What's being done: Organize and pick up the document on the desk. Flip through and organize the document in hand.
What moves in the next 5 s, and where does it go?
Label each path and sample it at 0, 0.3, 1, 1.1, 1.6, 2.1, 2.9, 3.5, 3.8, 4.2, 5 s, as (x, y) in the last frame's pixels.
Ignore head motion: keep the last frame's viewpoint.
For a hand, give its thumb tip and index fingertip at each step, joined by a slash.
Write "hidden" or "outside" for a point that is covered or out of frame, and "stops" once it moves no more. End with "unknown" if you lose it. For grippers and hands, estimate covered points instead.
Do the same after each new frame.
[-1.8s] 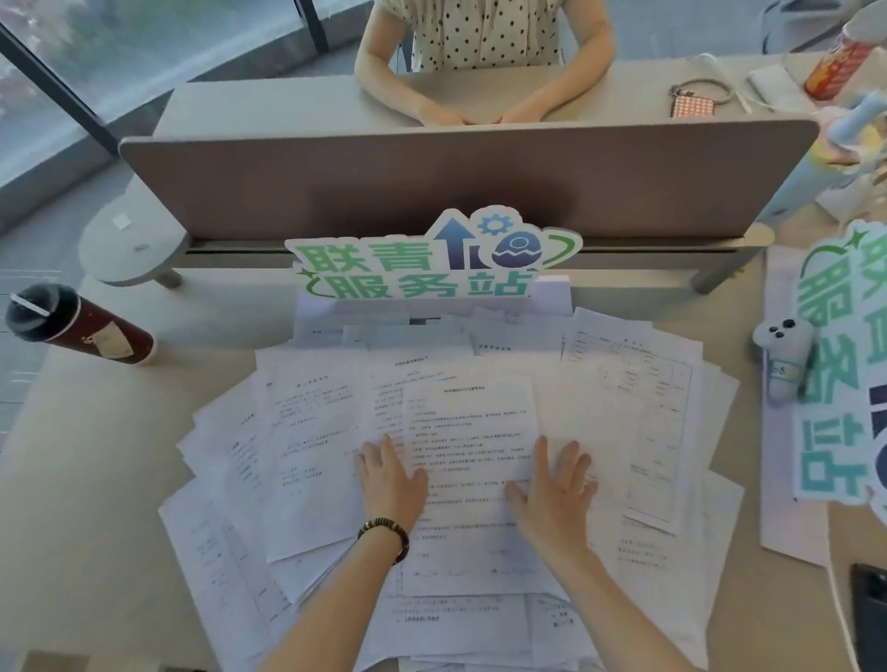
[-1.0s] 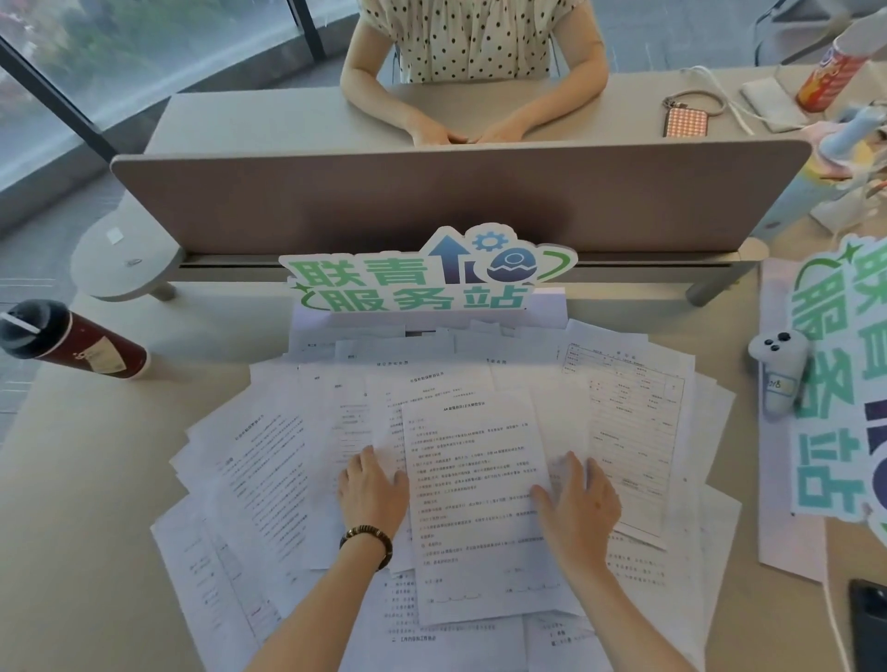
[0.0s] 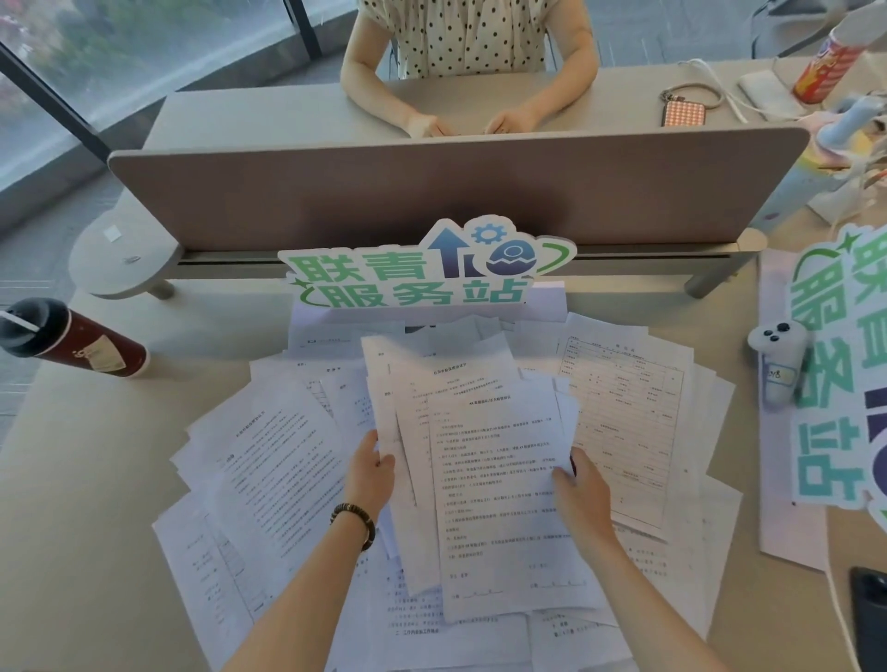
stack of printed papers: (492, 488) (494, 490) (503, 489) (505, 489) (509, 494) (509, 490) (504, 477) (501, 484) (498, 482) (490, 498) (489, 506)
left hand: (385, 459)/(396, 436) (414, 442)/(428, 446) (443, 463)/(417, 431) (448, 469)/(430, 436) (442, 462)/(419, 431) (454, 459)/(446, 427) (450, 430)/(451, 428) (447, 425)/(445, 407) (450, 447)/(426, 408) (443, 459)/(449, 441) (438, 467)/(445, 444)
right hand: (560, 473)/(547, 459) (552, 455)/(558, 473) (544, 458)/(544, 458) (547, 458)/(547, 457) (553, 462)/(555, 448) (550, 458)/(559, 470) (543, 443)/(538, 428) (536, 442)/(533, 420) (548, 461)/(552, 423) (538, 453)/(542, 429) (548, 456)/(557, 432)

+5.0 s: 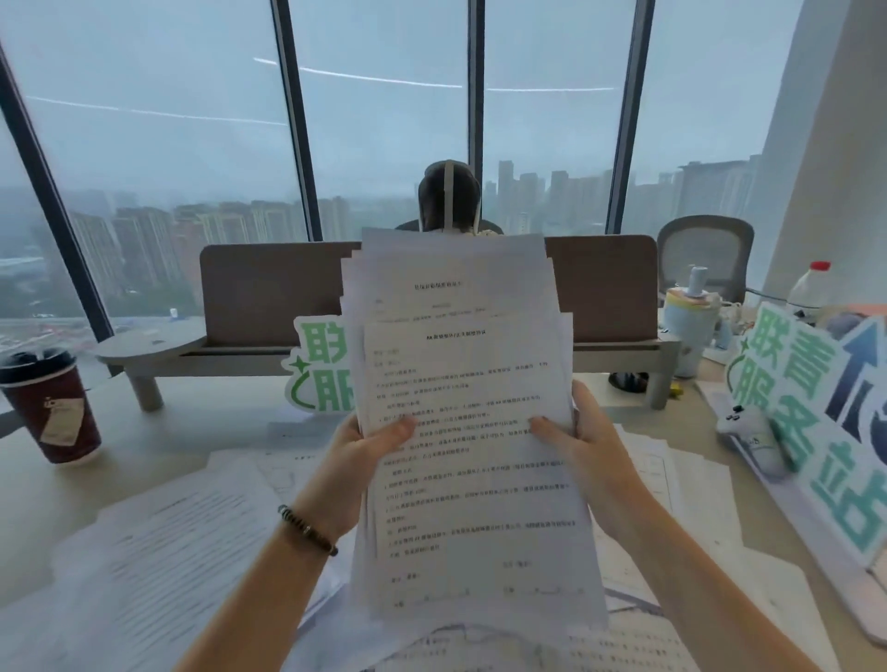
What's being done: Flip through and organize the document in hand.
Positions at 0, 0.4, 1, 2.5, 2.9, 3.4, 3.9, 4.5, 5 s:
stack of printed papers: (471, 436) (468, 395) (474, 418) (481, 460) (448, 528) (445, 523) (449, 525) stops
bunch of sheets with table form: (649, 468) (649, 468) (649, 468) (649, 468) (597, 496) (574, 511) (570, 505) (584, 478) (581, 511)
left hand: (416, 424)/(424, 406) (404, 406)/(417, 398) (426, 446)/(436, 445) (432, 496)/(440, 493) (401, 534)/(408, 544) (396, 532)/(408, 533) (401, 536)/(411, 537) (397, 539)/(407, 544) (399, 542)/(409, 547)
right hand: (532, 416)/(535, 387) (541, 408)/(550, 377) (545, 435)/(555, 399) (558, 502)/(544, 489) (610, 526)/(639, 518) (583, 538)/(617, 494) (622, 528)/(642, 483) (667, 497)/(672, 506) (630, 519)/(642, 502)

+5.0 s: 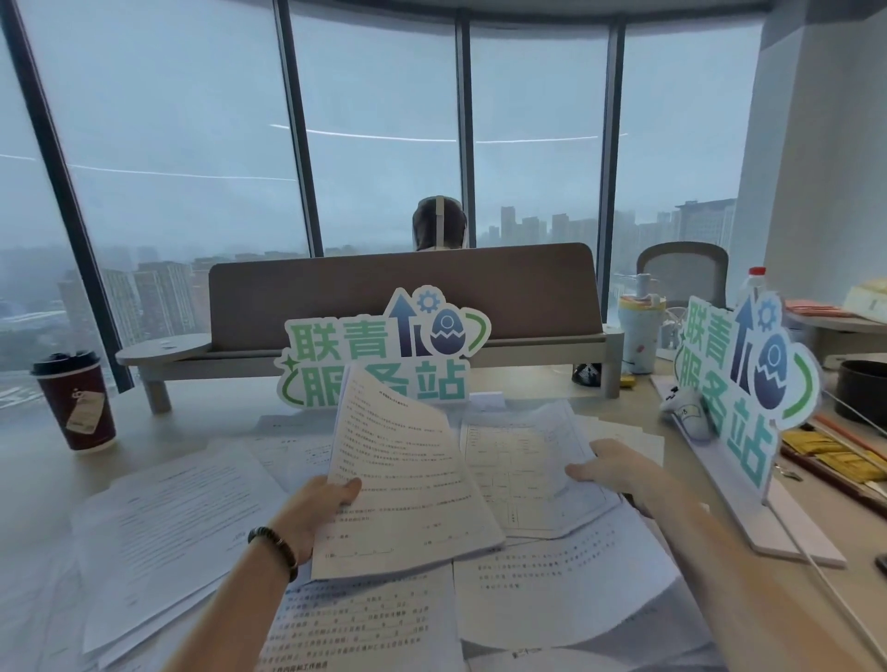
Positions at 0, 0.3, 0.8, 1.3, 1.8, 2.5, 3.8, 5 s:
stack of printed papers: (402, 481) (401, 484) (370, 469) (339, 471) (389, 450) (433, 493) (423, 392) (420, 411)
bunch of sheets with table form: (529, 475) (534, 449) (532, 393) (519, 367) (475, 426) (457, 489) hidden hidden
left hand: (361, 487)/(371, 495) (359, 488)/(370, 495) (326, 478)/(334, 480) (298, 482)/(305, 485) (338, 430)/(356, 438) (362, 490)/(370, 489) (371, 402)/(370, 383) (383, 434)/(387, 415)
right hand: (562, 471)/(580, 463) (576, 453)/(574, 441) (589, 398)/(589, 385) (593, 379)/(586, 363) (534, 419)/(526, 423) (508, 496)/(507, 483) (482, 393)/(489, 365) (482, 415)/(489, 412)

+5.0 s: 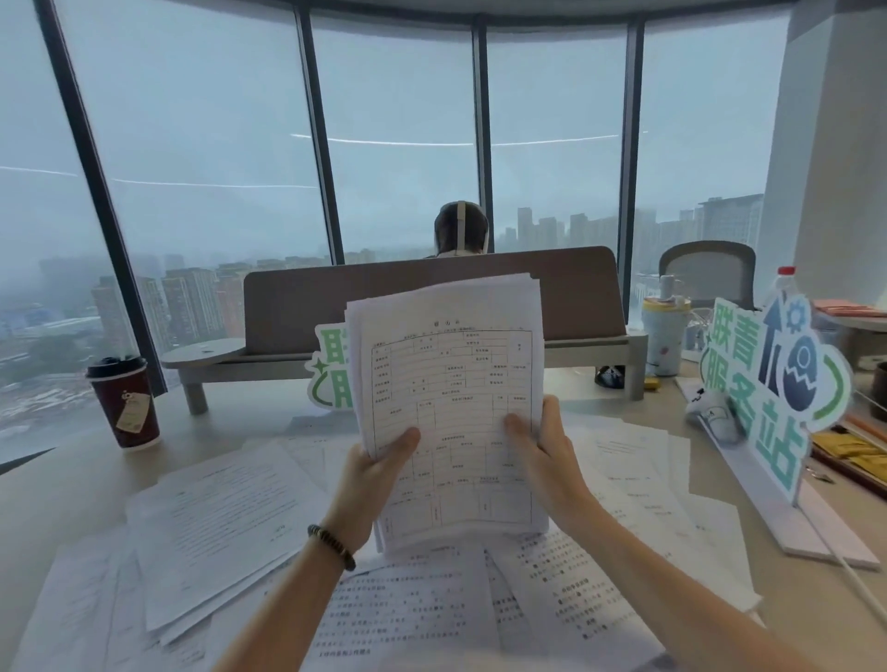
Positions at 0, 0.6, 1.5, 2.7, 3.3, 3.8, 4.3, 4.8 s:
stack of printed papers: (450, 413) (434, 498) (433, 485) (432, 489) (425, 493) (423, 489) (427, 463) (459, 470)
bunch of printed text sheets: (589, 533) (579, 530) (567, 513) (561, 499) (541, 451) (516, 360) (487, 424) (493, 456)
left hand: (416, 434)/(418, 416) (389, 487)/(393, 501) (387, 479)/(396, 493) (389, 487)/(398, 495) (389, 488)/(399, 493) (386, 487)/(391, 491) (365, 416)/(389, 434) (378, 466)/(388, 470)
right hand: (510, 416)/(516, 414) (563, 490)/(571, 468) (566, 474)/(586, 462) (557, 466)/(563, 462) (538, 432)/(548, 419) (532, 324)/(547, 311) (537, 400)/(529, 393) (560, 441)/(548, 443)

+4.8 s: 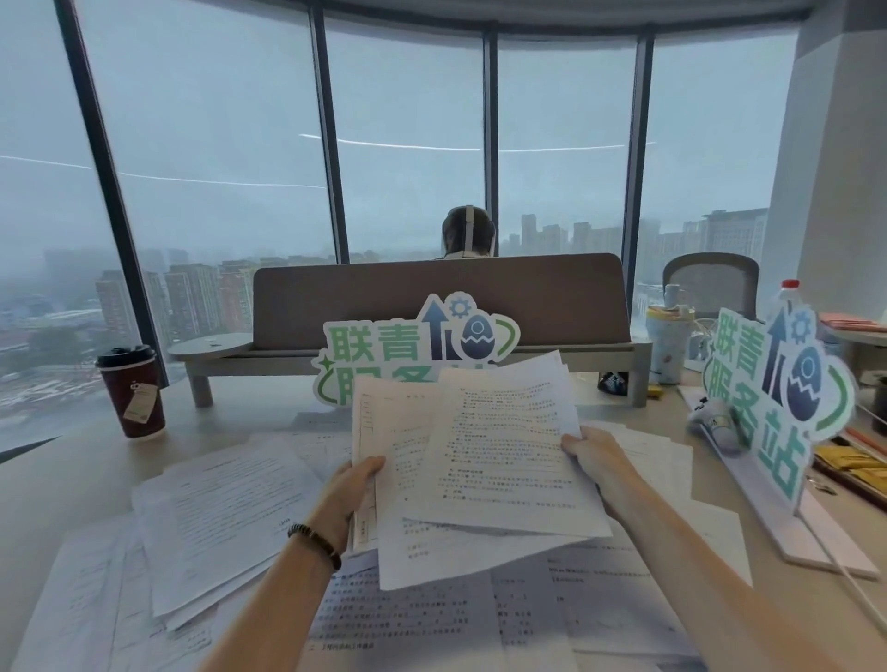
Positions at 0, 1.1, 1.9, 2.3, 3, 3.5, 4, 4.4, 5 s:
stack of printed papers: (464, 468) (467, 455) (449, 417) (442, 419) (442, 439) (437, 502) (432, 498) stops
bunch of printed sheets with signature lines: (610, 575) (610, 575) (610, 575) (610, 575) (610, 575) (623, 514) (614, 524) (616, 528) (595, 531)
left hand: (384, 462)/(394, 466) (418, 458)/(424, 448) (406, 440)/(414, 433) (399, 439)/(411, 430) (400, 443)/(412, 440) (396, 491)/(401, 505) (388, 494)/(394, 503) (391, 491)/(396, 500) (386, 486)/(395, 493)
right hand: (565, 443)/(553, 444) (519, 440)/(519, 422) (499, 376)/(527, 338) (479, 325)/(499, 272) (505, 433)/(501, 422) (529, 493)/(556, 505) (586, 477)/(629, 482) (600, 494)/(624, 482) (573, 492)/(598, 485)

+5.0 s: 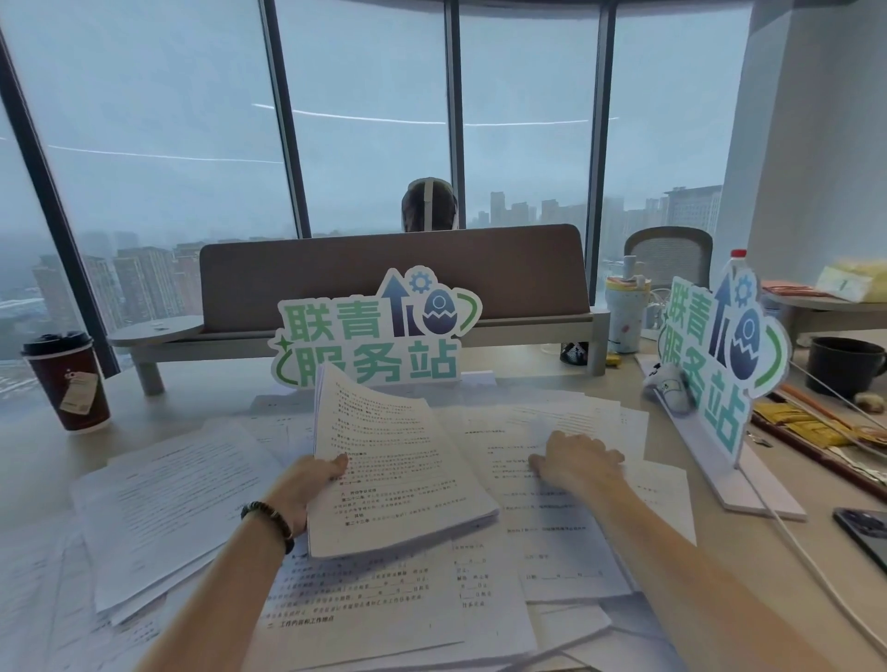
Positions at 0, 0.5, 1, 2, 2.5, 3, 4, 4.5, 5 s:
stack of printed papers: (392, 468) (398, 472) (399, 470) (400, 465) (396, 478) (397, 476) (444, 466) (435, 448) (420, 362)
bunch of printed sheets with signature lines: (543, 492) (541, 490) (540, 484) (546, 473) (516, 431) (473, 360) (443, 465) hidden hidden
left hand: (347, 464)/(356, 470) (352, 464)/(359, 472) (353, 465)/(360, 473) (354, 461)/(365, 466) (355, 466)/(367, 470) (358, 461)/(369, 462) (378, 455)/(386, 452) (378, 468)/(392, 442) (368, 382)/(378, 375)
right hand: (533, 459)/(557, 451) (520, 456)/(545, 437) (540, 449)/(569, 424) (537, 432)/(555, 440) (504, 389)/(517, 400) (473, 294)/(483, 302) (487, 424)/(489, 431) (482, 416)/(481, 406) (470, 345)/(484, 335)

